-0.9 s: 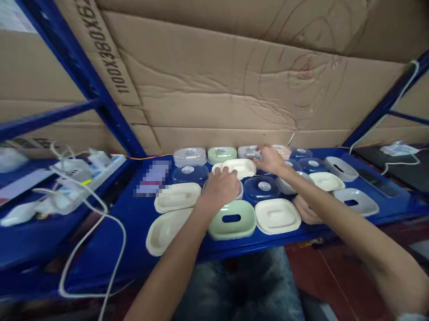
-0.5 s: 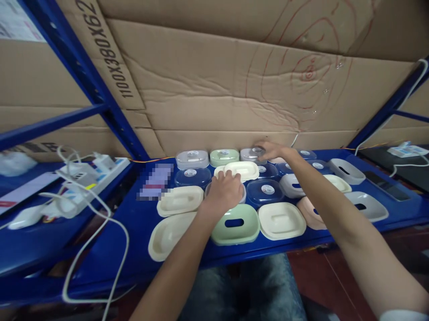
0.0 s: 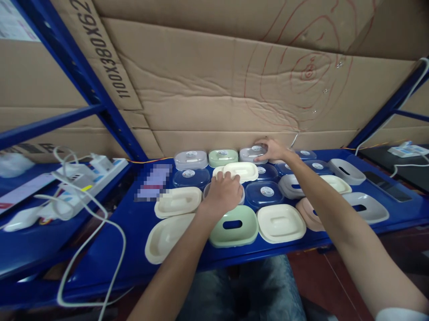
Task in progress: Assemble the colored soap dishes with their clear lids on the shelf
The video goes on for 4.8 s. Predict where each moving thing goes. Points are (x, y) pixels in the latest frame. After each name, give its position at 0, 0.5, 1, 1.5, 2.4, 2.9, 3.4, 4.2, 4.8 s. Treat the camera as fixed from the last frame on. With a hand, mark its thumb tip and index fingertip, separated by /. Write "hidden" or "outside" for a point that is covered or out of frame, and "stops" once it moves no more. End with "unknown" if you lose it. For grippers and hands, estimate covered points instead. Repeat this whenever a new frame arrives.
gray slotted soap dish: (253, 155) (251, 155) (250, 155) (254, 143) (223, 151) (228, 153) (228, 153) (229, 153) (233, 154)
clear lid with sticker: (253, 151) (251, 151) (251, 151) (257, 136) (262, 146) (258, 153) (257, 157) stops
left hand: (239, 186)/(236, 182) (239, 186)/(237, 180) (239, 185)/(236, 181) (239, 160)/(233, 153) (204, 148)/(212, 140) (207, 148)/(215, 140) (206, 148)/(214, 139) (207, 149)/(215, 139) (213, 149)/(219, 140)
right hand: (255, 160)/(254, 145) (255, 164)/(253, 146) (252, 162)/(251, 146) (256, 153)/(257, 132) (259, 156)/(262, 140) (253, 160)/(251, 153) (265, 171)/(262, 166) (266, 193)/(272, 184) (273, 222)/(282, 212)

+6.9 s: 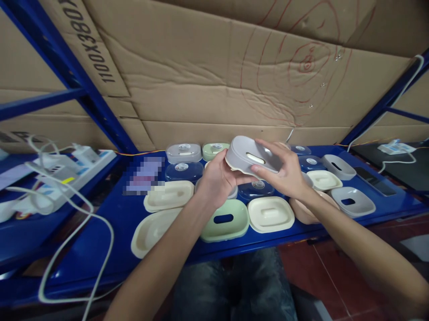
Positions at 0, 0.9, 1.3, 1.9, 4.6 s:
gray slotted soap dish: (253, 156) (262, 139) (289, 149) (275, 164) (319, 149)
cream drip tray: (241, 172) (240, 155) (217, 173) (219, 181) (217, 180)
left hand: (231, 148)/(245, 146) (230, 144)/(233, 143) (207, 162)/(205, 154) (205, 173)/(199, 175) (210, 168)/(206, 164)
right hand: (249, 168)/(252, 142) (269, 150)/(269, 134) (298, 155)/(292, 143) (278, 177)/(276, 153) (374, 160)/(370, 163)

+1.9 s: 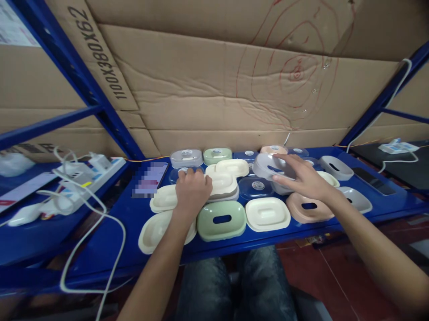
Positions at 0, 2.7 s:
gray slotted soap dish: (269, 166) (318, 150)
left hand: (205, 176)/(200, 178) (210, 171)/(206, 167)
right hand: (272, 178)/(270, 155) (373, 160)/(369, 163)

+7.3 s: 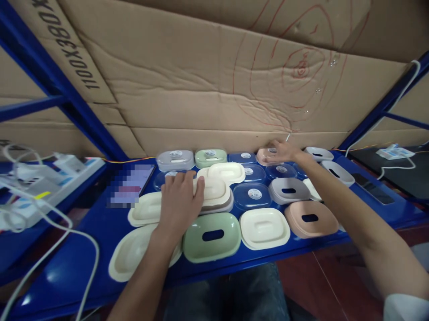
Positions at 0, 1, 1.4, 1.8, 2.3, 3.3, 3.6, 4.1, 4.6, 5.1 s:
cream drip tray: (211, 191) (202, 205) stops
peach slotted soap dish: (267, 159) (224, 169) (209, 159) (201, 160) (206, 164) (215, 175) (208, 168) (286, 156) (280, 172) (272, 175)
clear lid with sticker: (270, 153) (227, 165) (243, 133) (263, 157) (262, 164) stops
cream drip tray: hidden hidden (205, 175) (201, 175) (207, 178) (215, 181) (215, 173) (202, 158) (215, 181) (219, 187)
left hand: (201, 180)/(196, 175) (215, 145)/(224, 143) (196, 147)/(214, 141) (192, 148)/(206, 141) (198, 150)/(213, 145) (208, 156)/(228, 154) (205, 156)/(224, 156) (184, 143)/(193, 148) (203, 169)/(205, 162) (204, 175)/(203, 170)

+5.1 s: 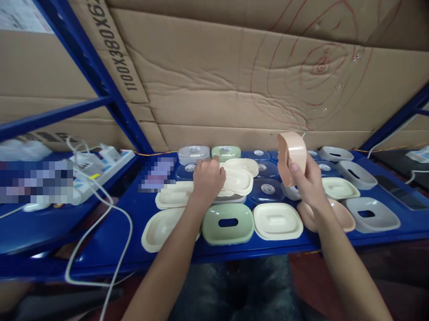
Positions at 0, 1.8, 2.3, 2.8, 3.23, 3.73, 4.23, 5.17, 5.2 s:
cream drip tray: (225, 192) (199, 183) stops
peach slotted soap dish: (292, 158) hidden hidden (322, 202) (318, 197) stops
cream drip tray: (233, 180) (232, 176) (232, 176) (230, 175) (232, 176) (233, 176) (226, 175) stops
gray slotted soap dish: (194, 156) (194, 156) (194, 156) (194, 156) (194, 156) (194, 156) (194, 156) (193, 146) (192, 143)
clear lid with sticker: (194, 150) (194, 150) (194, 150) (194, 150) (194, 150) (194, 150) (194, 150) (193, 140) (191, 136)
left hand: (220, 167)/(219, 163) (247, 176)/(235, 162) (244, 174)/(234, 162) (243, 172)/(234, 162) (240, 172)/(233, 164) (239, 167)/(232, 157) (196, 145)/(187, 134) (205, 148)/(182, 135) (204, 145)/(180, 132)

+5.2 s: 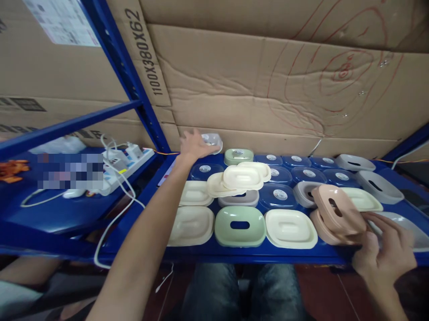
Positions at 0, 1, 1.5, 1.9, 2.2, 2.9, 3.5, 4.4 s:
gray slotted soap dish: (209, 145) (244, 169) (263, 152) (269, 148) (267, 148) (264, 151) (256, 155) (261, 142)
clear lid with sticker: (209, 139) (234, 161) (219, 152) (204, 138) (208, 149) (207, 158) (207, 158) hidden
cream drip tray: hidden hidden (262, 152) (267, 148) (266, 149) (262, 152) (247, 167) (254, 156)
left hand: (219, 148)/(197, 134) (248, 184)/(234, 145) (220, 151)/(213, 137) (217, 150)/(200, 129) (225, 155)/(206, 143) (214, 145)/(213, 145) (238, 144)/(246, 142) (246, 156)/(245, 150)
right hand: (364, 231)/(366, 209) (237, 186)/(247, 143) (250, 169)/(279, 131) (255, 163)/(287, 130) (255, 163)/(284, 132) (253, 167)/(277, 136) (253, 172)/(272, 157) (268, 151)/(271, 159)

